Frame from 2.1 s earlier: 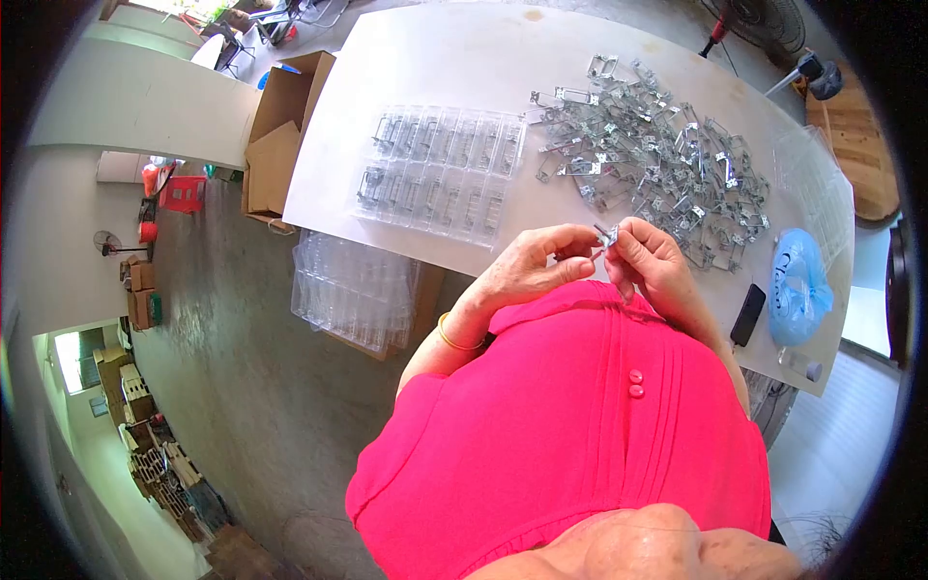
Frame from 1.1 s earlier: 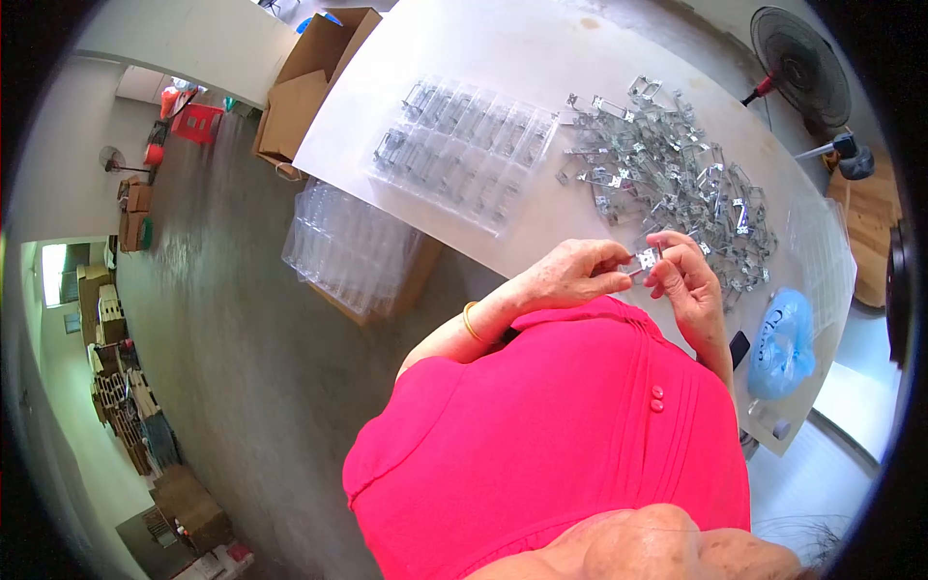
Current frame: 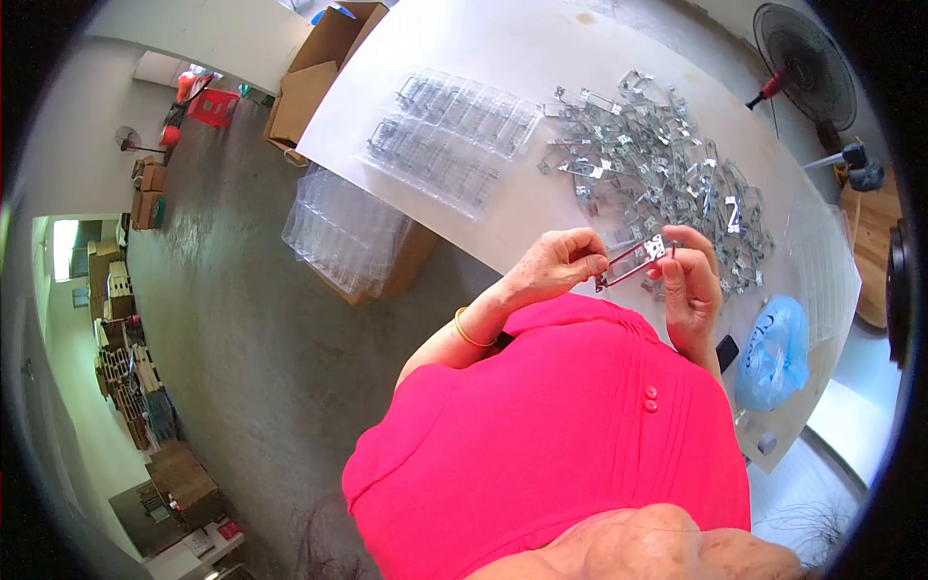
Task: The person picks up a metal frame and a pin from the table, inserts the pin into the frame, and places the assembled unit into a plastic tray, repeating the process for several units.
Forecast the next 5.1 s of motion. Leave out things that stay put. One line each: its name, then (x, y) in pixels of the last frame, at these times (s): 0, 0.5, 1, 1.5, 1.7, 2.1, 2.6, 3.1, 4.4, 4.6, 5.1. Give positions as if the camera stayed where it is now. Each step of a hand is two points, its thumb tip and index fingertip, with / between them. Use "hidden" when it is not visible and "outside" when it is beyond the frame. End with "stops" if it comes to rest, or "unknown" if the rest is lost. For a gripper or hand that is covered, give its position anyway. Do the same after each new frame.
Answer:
metal wire frame with end plates: (629, 262) (471, 187) (445, 112) (455, 110) (455, 112) hidden hidden hidden hidden hidden hidden
small metal pin: (673, 249) (597, 233) (575, 213) (577, 220) (578, 222) (582, 225) (585, 221) hidden hidden hidden hidden
left hand: (607, 264)/(605, 266) (470, 171)/(465, 176) (451, 110)/(447, 115) (463, 109)/(456, 112) (464, 114)/(457, 115) (461, 118)/(460, 121) (558, 189)/(578, 198) (582, 257)/(606, 254) (478, 361)/(479, 365) (470, 380)/(473, 382) (444, 363)/(452, 361)
right hand: (670, 262)/(665, 265) (601, 246)/(597, 246) (572, 224)/(571, 229) (576, 229)/(573, 235) (577, 232)/(574, 235) (580, 236)/(576, 241) (589, 230)/(580, 238) (589, 269)/(582, 276) unknown

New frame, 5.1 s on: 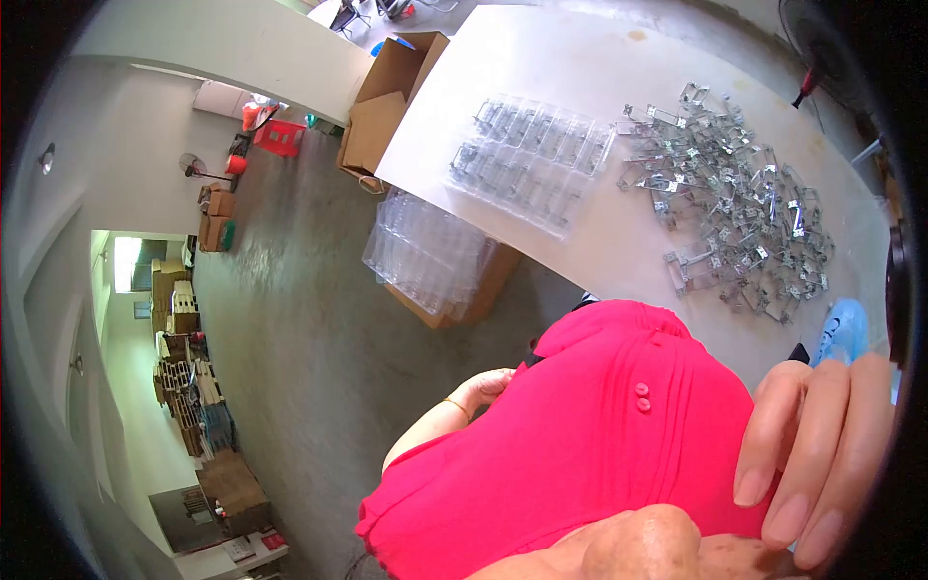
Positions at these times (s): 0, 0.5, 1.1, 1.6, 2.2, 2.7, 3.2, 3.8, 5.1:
small metal pin: hidden hidden hidden hidden hidden hidden hidden (671, 283) (642, 225)
left hand: (533, 380)/(541, 378) (503, 330)/(501, 330) (574, 329)/(569, 336) (575, 363)/(577, 375) (522, 315)/(523, 325) (519, 306)/(516, 313) (550, 284)/(555, 285) (661, 275)/(674, 272) (512, 200)/(515, 203)
right hand: (795, 550)/(806, 549) (621, 403)/(673, 379) (822, 339)/(830, 307) (752, 253)/(752, 246) (612, 253)/(618, 260) (576, 274)/(579, 279) (622, 272)/(620, 257) (672, 303)/(663, 299) (643, 235)/(639, 237)

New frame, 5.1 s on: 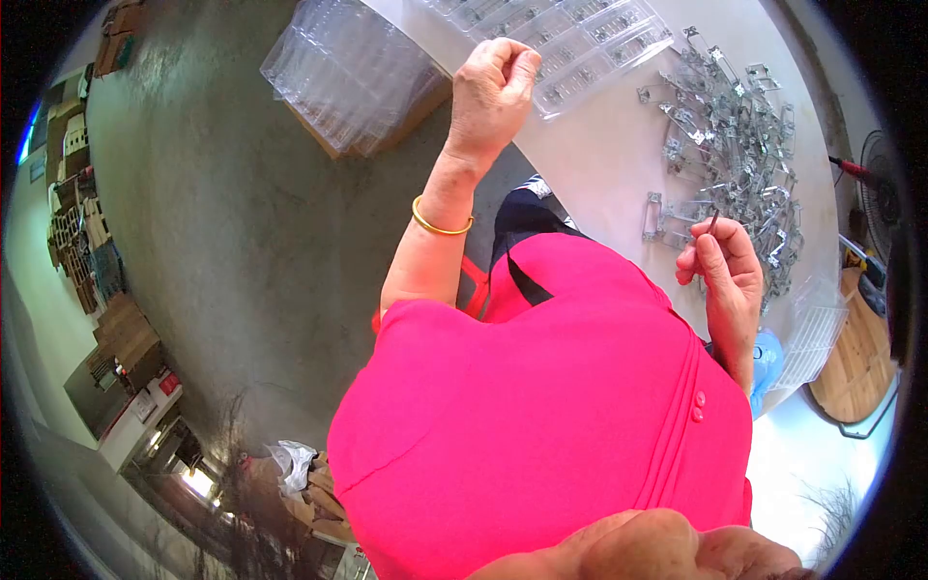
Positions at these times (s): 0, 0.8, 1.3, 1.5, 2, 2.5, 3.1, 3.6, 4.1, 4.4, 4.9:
small metal pin: (713, 223) (782, 307) (746, 292) (734, 292) (726, 291) (738, 228) (782, 247) (762, 232) (754, 227) (756, 231) (744, 229)
metal wire frame with end plates: hidden hidden hidden hidden hidden (685, 161) (706, 182) (724, 200) (726, 227) (726, 221) (707, 206)
metal wire frame with end plates: hidden hidden hidden hidden hidden hidden (721, 191) (748, 212) (739, 237) (739, 235) (730, 231)
left hand: (531, 57)/(531, 60) (672, 219)/(683, 199) (686, 219)/(688, 201) (686, 222)/(689, 200) (685, 225)/(684, 200) (683, 197)/(683, 194) (697, 185)/(693, 182) (725, 186)/(726, 188) (732, 202)/(734, 205) (733, 200)/(730, 205) (717, 179)/(714, 184)
right hand: (710, 239)/(699, 230) (776, 321)/(768, 308) (741, 305)/(735, 294) (728, 308)/(722, 296) (723, 306)/(718, 294) (734, 243)/(728, 231) (778, 259)/(769, 249) (766, 239)/(758, 232) (755, 236)/(747, 234) (757, 240)/(751, 239) (746, 236)/(739, 236)

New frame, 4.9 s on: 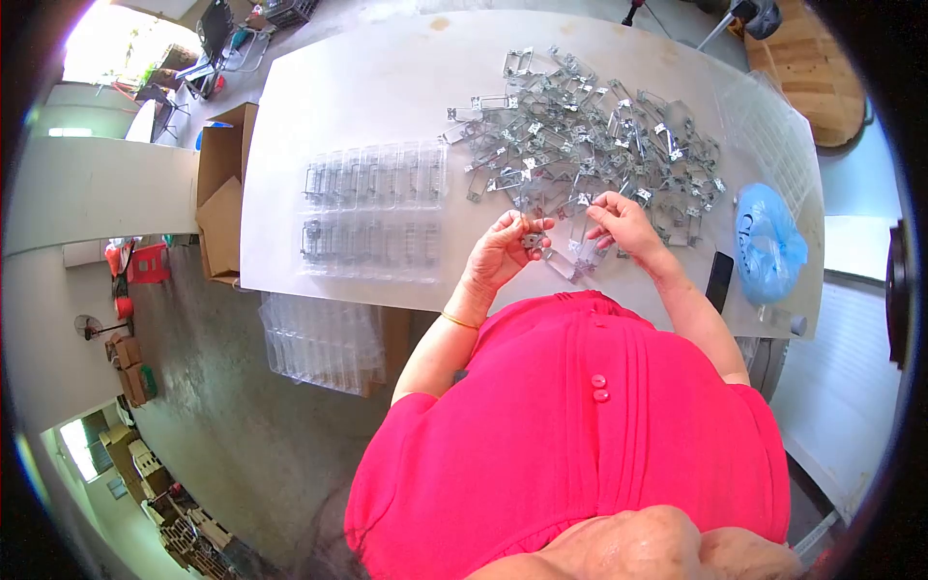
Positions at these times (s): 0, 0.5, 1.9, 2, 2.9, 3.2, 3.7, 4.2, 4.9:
small metal pin: (587, 206) (534, 220) (577, 236) (580, 237) hidden hidden (522, 263) (562, 247) (563, 256)
metal wire frame with end plates: (534, 242) (515, 284) (551, 264) (556, 261) (552, 281) (488, 278) (488, 284) (554, 253) (594, 284)
left hand: (519, 220)/(523, 224) (508, 260)/(512, 270) (549, 252)/(560, 235) (558, 256)/(567, 237) (552, 294)/(553, 277) (474, 260)/(522, 280) (478, 267)/(518, 272) (544, 260)/(559, 254) (586, 288)/(587, 298)
right hand: (593, 208)/(591, 214) (543, 229)/(544, 227) (594, 246)/(597, 248) (597, 250)/(599, 243) (560, 256)/(565, 264) (572, 246)/(568, 251) (535, 272)/(534, 273) (574, 243)/(567, 244) (603, 231)/(605, 240)

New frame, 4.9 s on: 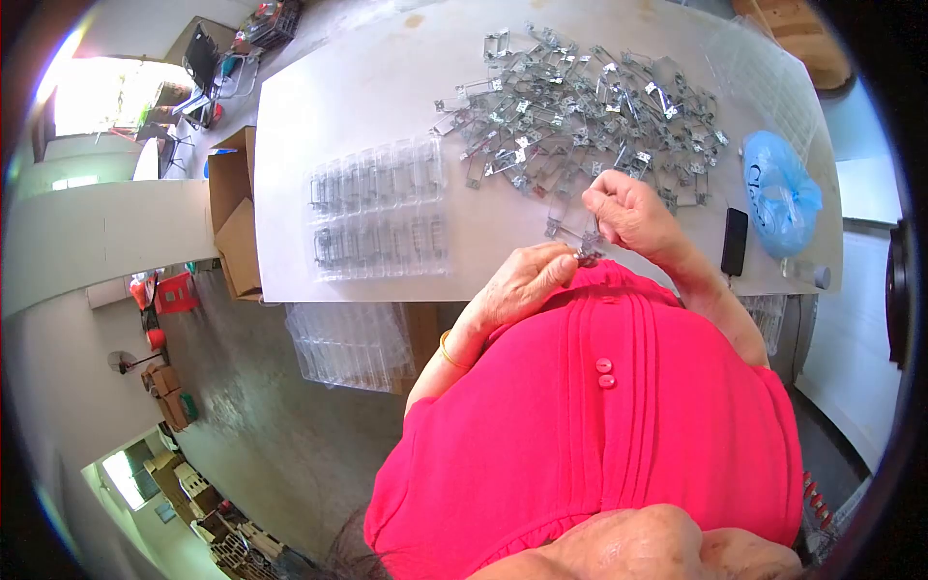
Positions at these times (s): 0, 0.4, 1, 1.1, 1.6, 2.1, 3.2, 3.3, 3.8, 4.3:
small metal pin: (546, 229) (546, 235) (517, 257) (509, 256) (540, 214) (560, 204) (524, 250) (514, 255) (498, 285) hidden
metal wire frame with end plates: (584, 254) (527, 260) (493, 249) (500, 263) (501, 262) (529, 219) (528, 282) (521, 289) (502, 296) (541, 303)
left hand: (574, 259)/(581, 269) (517, 236)/(553, 253) (488, 252)/(504, 249) (486, 255)/(498, 246) (456, 238)/(525, 217) (510, 218)/(532, 185) (525, 279)/(547, 272) (521, 286)/(538, 282) (508, 306)/(504, 287) (526, 316)/(533, 295)
right hand: (588, 198)/(593, 207) (565, 238)/(569, 239) (532, 263)/(542, 263) (532, 257)/(542, 254) (558, 223)/(566, 220) (580, 204)/(584, 207) (544, 258)/(552, 252) (534, 263)/(543, 261) (515, 289)/(510, 282) (520, 260)/(529, 262)

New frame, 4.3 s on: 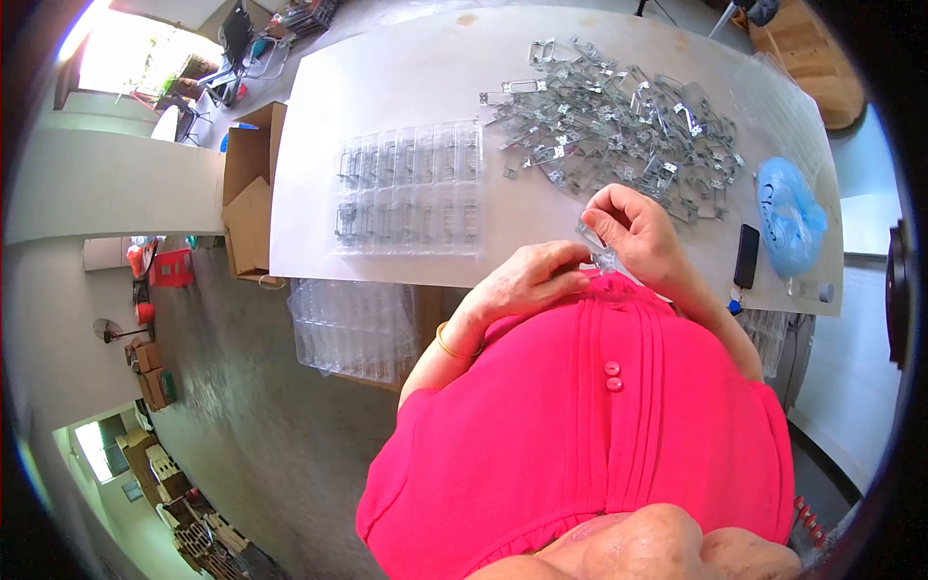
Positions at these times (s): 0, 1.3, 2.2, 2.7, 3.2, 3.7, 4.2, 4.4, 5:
small metal pin: hidden (624, 191) (597, 200) (581, 206) (604, 171) (608, 232) (580, 207) (578, 205) (568, 196)
metal wire frame with end plates: (600, 264) (602, 226) (566, 276) (568, 242) (575, 206) (550, 185) (558, 228) (540, 229) (542, 230)
left hand: (587, 274)/(589, 259) (597, 213)/(619, 222) (571, 279)/(581, 289) (556, 220)/(588, 230) (566, 191)/(592, 193) (540, 192)/(550, 158) (537, 217)/(554, 234) (522, 218)/(533, 243) (520, 216)/(534, 237)
right hand: (591, 213)/(596, 218) (635, 197)/(647, 196) (597, 202)/(594, 192) (601, 209)/(605, 200) (621, 179)/(632, 168) (590, 204)/(583, 207) (591, 214)/(590, 217) (591, 202)/(589, 201) (589, 200)/(589, 184)

